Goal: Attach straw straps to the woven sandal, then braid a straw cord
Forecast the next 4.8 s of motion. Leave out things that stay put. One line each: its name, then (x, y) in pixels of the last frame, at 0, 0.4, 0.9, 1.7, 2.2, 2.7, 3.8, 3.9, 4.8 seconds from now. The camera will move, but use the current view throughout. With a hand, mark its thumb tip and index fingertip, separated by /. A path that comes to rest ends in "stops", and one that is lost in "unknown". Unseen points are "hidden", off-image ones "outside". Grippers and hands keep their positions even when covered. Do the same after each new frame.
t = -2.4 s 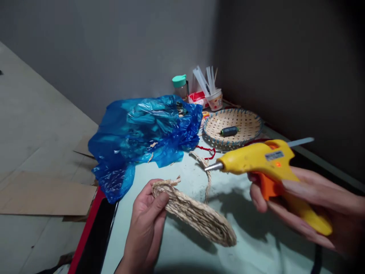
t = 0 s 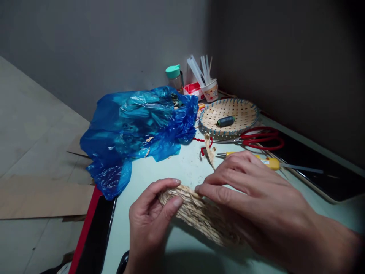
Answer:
woven straw sandal sole: (197, 215) (204, 216) (205, 213) (201, 213) (204, 212) (204, 214) (189, 201) (196, 196) (207, 196)
left hand: (180, 193)/(177, 183) (187, 197)/(182, 189) (189, 196)/(185, 189) (187, 193)/(183, 185) (188, 196)/(186, 187) (192, 192)/(186, 184) (174, 189)/(175, 180) (158, 189)/(160, 169) (200, 206)/(198, 181)
right hand: (215, 196)/(204, 202) (208, 192)/(200, 198) (209, 195)/(207, 207) (211, 201)/(212, 216) (214, 192)/(214, 197) (212, 201)/(213, 212) (203, 205)/(189, 194) (205, 207)/(193, 191) (216, 203)/(203, 191)

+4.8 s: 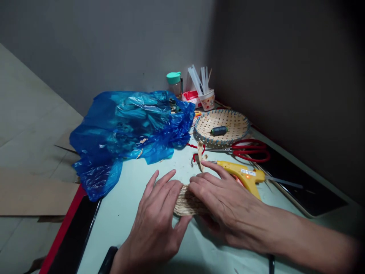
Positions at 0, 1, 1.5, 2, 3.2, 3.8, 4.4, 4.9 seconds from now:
woven straw sandal sole: (194, 203) (196, 213) (196, 206) (181, 182) (197, 207) (194, 195) (198, 203) (197, 200)
left hand: (187, 212)/(187, 187) (193, 217)/(195, 196) (193, 214)/(191, 189) (176, 199)/(161, 178) (182, 204)/(178, 205) (155, 184)/(171, 186) (174, 198)/(174, 198) (171, 195)/(177, 194)
right hand: (202, 210)/(190, 197) (207, 212)/(197, 209) (201, 215)/(186, 187) (210, 192)/(199, 185) (206, 205)/(217, 225) (205, 190)/(200, 210) (211, 191)/(198, 200) (210, 194)/(205, 214)

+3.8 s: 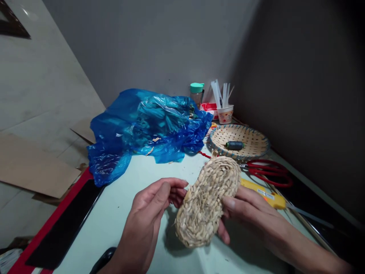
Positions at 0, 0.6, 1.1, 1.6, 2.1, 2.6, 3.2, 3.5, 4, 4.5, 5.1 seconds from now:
woven straw sandal sole: (208, 201) (212, 211) (212, 207) (223, 209) (229, 204) (228, 218) (225, 239) (221, 233) (232, 243) (235, 239) (223, 217)
left hand: (170, 179)/(186, 185) (184, 199)/(185, 200) (184, 195)/(189, 196) (165, 188)/(164, 192) (185, 214)/(192, 208) (184, 216)/(189, 210) (184, 216)/(191, 225) (185, 210)/(192, 211) (177, 231)/(162, 176) (157, 185)/(150, 198) (166, 186)/(161, 188)
right hand: (221, 198)/(213, 219) (229, 201)/(211, 208) (228, 203)/(219, 224) (229, 212)/(212, 218) (232, 214)/(211, 211) (224, 222)/(207, 205) (226, 261)/(200, 224) (226, 265)/(199, 229) outside/(211, 239) (273, 252)/(217, 233) (264, 234)/(211, 221)

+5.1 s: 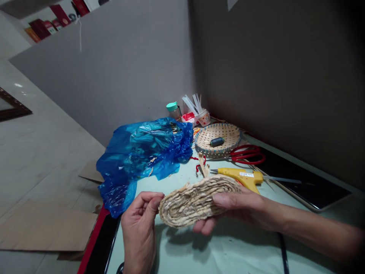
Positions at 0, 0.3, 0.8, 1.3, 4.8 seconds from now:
woven straw sandal sole: (200, 202) (201, 199) (195, 208) (206, 215) (179, 197)
left hand: (160, 194)/(160, 198) (147, 195)/(158, 181) (176, 213)/(177, 209) (195, 228)/(201, 210) (169, 214)/(171, 208)
right hand: (212, 200)/(187, 205) (212, 202)/(191, 205) (220, 206)/(200, 198) (206, 207)/(209, 216) unknown

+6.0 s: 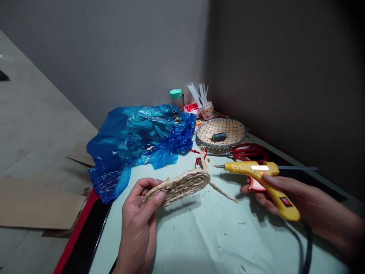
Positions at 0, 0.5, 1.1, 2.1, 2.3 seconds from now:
woven straw sandal sole: (178, 187) (187, 192) (186, 200) (181, 204) (183, 206)
yellow hot glue gun: (259, 174) (246, 179) (242, 179) stops
left hand: (164, 186)/(157, 183) (173, 193)/(167, 190) (182, 201)/(180, 201) (183, 197)/(174, 196) (185, 200)/(175, 197)
right hand: (264, 179)/(250, 188) (261, 179)/(247, 179) (195, 197)/(192, 200) (190, 202)/(187, 209) (190, 196)/(191, 208)

